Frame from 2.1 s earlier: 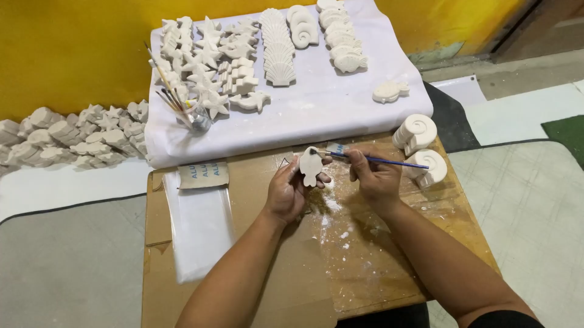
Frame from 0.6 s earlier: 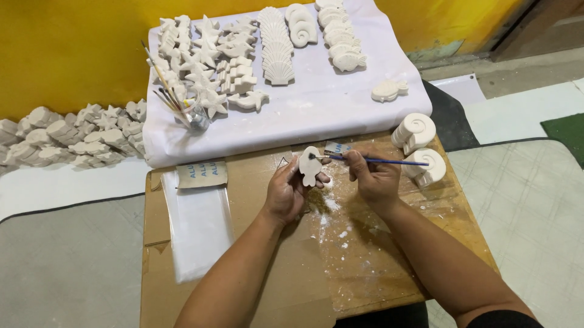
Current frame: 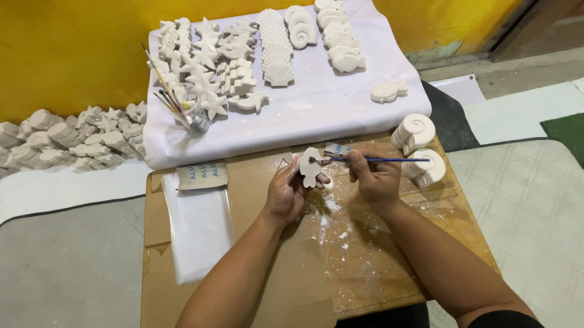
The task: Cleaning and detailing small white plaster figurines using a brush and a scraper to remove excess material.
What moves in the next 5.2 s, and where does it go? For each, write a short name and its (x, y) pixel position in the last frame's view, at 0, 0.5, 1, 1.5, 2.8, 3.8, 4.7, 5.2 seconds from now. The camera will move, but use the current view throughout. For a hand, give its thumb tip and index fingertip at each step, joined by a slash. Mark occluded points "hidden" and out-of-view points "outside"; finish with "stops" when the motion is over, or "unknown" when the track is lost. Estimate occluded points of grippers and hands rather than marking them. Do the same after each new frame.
blue-handled paintbrush: (370, 159) (363, 166) (368, 158) (364, 163) (360, 165) (362, 165) (360, 165) (366, 160)
left hand: (295, 159)/(318, 161) (295, 156)/(320, 158) (296, 159)/(318, 161) (294, 157)/(316, 153) (288, 155)/(310, 150) stops
right hand: (353, 152)/(347, 159) (340, 161)/(335, 166) (353, 155)/(348, 158) (345, 154)/(341, 164) (341, 163)/(338, 173) (343, 160)/(339, 173) (339, 160)/(336, 172) (348, 152)/(343, 167)

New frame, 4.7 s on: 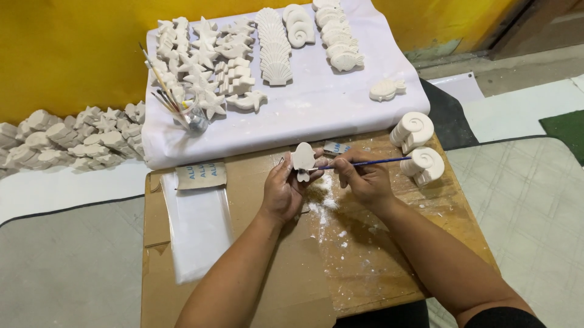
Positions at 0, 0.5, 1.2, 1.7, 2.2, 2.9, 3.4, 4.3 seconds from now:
white plaster fish figurine: (303, 160) (303, 161) (305, 160) (321, 166) (325, 157) (313, 166) (306, 159) (301, 157)
blue-handled paintbrush: (359, 164) (364, 159) (384, 154) (354, 158) (363, 152) (358, 156) (352, 176) (362, 166)
left hand: (288, 154)/(310, 149) (286, 153)/(308, 149) (288, 153)/(311, 148) (331, 180)/(307, 145) (305, 162)/(312, 158) (296, 158)/(322, 158) (284, 154)/(312, 147) (287, 155)/(305, 141)
right hand: (338, 159)/(335, 170) (346, 151)/(342, 166) (369, 144)/(357, 151) (327, 157)/(333, 146) (338, 149)/(342, 139) (349, 155)/(346, 134) (336, 169)/(319, 175) (350, 155)/(331, 171)

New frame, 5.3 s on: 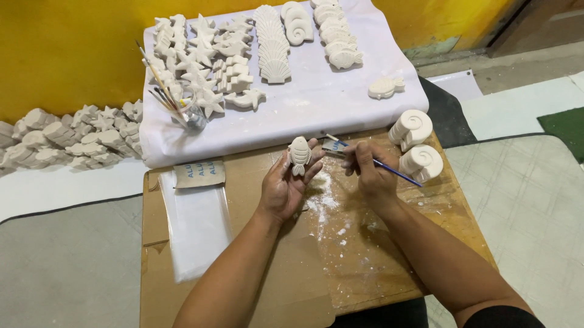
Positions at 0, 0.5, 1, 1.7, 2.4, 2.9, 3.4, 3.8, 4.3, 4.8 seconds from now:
white plaster fish figurine: (299, 155) (300, 154) (302, 155) (301, 157) (302, 159) (307, 161) (303, 161) (328, 152) (397, 93) (392, 97)
blue-handled paintbrush: (372, 160) (351, 180) (354, 165) (367, 169) (361, 170) (331, 162) (331, 163) (356, 148) (419, 80) (415, 85)
left hand: (285, 154)/(301, 139) (290, 156)/(300, 141) (294, 155)/(304, 143) (295, 156)/(301, 144) (295, 155)/(303, 144) (308, 158)/(302, 152) (308, 161)/(294, 151) (311, 158)/(303, 149) stops
right hand: (363, 141)/(345, 151) (328, 174)/(326, 190) (343, 156)/(331, 154) (352, 160)/(339, 175) (347, 160)/(333, 171) (309, 183)/(317, 154) (313, 172)/(314, 157) (341, 157)/(340, 143) (407, 97)/(407, 77) (403, 103)/(402, 86)

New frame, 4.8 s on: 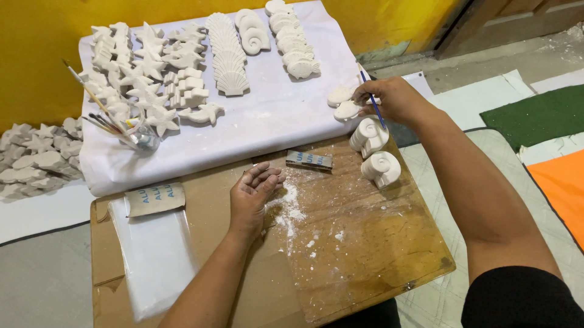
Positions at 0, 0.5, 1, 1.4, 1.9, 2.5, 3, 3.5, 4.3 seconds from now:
blue-handled paintbrush: (370, 96) (368, 94) (372, 98) (366, 84) (303, 57) (301, 57) (294, 167) (302, 167) (300, 135)
white plaster fish figurine: (303, 68) (303, 68) (303, 68) (303, 68) (298, 70) (296, 68) (272, 177) (269, 169) (263, 170)
left hand: (275, 178)/(267, 164) (275, 178)/(268, 165) (275, 180)/(267, 166) (274, 179)/(266, 166) (274, 179)/(269, 165) (270, 173)/(269, 163) (255, 176)/(272, 170) (265, 176)/(258, 163) (248, 168)/(264, 166)
right hand: (360, 114)/(358, 97) (357, 112)/(356, 96) (362, 113)/(361, 98) (352, 99)/(354, 87) (312, 69)/(303, 64) (307, 67)/(299, 59) (276, 190)/(278, 163) (283, 177)/(287, 154) (306, 136)/(295, 130)

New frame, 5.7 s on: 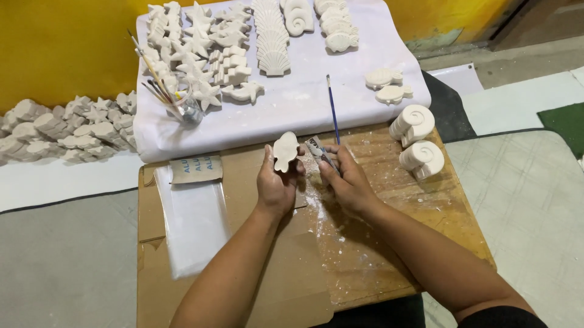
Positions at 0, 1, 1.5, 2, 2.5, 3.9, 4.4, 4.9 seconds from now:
white plaster fish figurine: (286, 151) (293, 160) (293, 157) (296, 160) (294, 157) (294, 159) (291, 158) (295, 162)
flat gray scraper: (322, 156) (311, 165) (306, 181) (314, 162) (305, 179) (310, 171) (304, 180) (314, 161)
left hand: (266, 146)/(296, 144) (274, 150)/(300, 143) (280, 154)/(301, 146) (284, 156)/(303, 147) (281, 158)/(299, 149) (277, 150)/(300, 149) (275, 151)/(294, 143) (280, 152)/(300, 143)
right hand: (325, 161)/(321, 149) (311, 174)/(312, 152) (303, 192)/(304, 165) (309, 170)/(311, 141) (302, 192)/(305, 158) (306, 183)/(304, 170) (302, 193)/(296, 181) (314, 174)/(306, 161)

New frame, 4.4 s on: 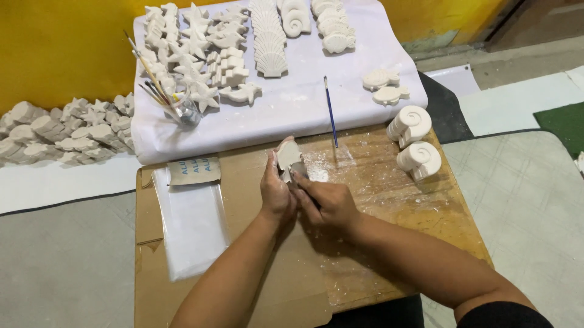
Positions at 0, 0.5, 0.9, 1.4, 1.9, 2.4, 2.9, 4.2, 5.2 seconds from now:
flat gray scraper: (302, 180) (311, 161) (316, 154) (313, 161) (311, 170) (308, 174) (311, 169) (311, 164) (304, 171)
left hand: (272, 151)/(292, 143) (278, 153)/(298, 143) (280, 152)/(299, 143) (281, 156)/(298, 145) (279, 155)/(301, 144) (279, 157)/(299, 146) (283, 156)/(301, 143) (284, 156)/(304, 145) (284, 160)/(304, 148)
right hand: (299, 193)/(294, 181) (312, 174)/(304, 161) (314, 167)/(310, 152) (311, 173)/(306, 158) (308, 188)/(305, 168) (306, 192)/(302, 175) (310, 180)/(307, 162) (308, 177)/(305, 160) (301, 188)/(297, 171)

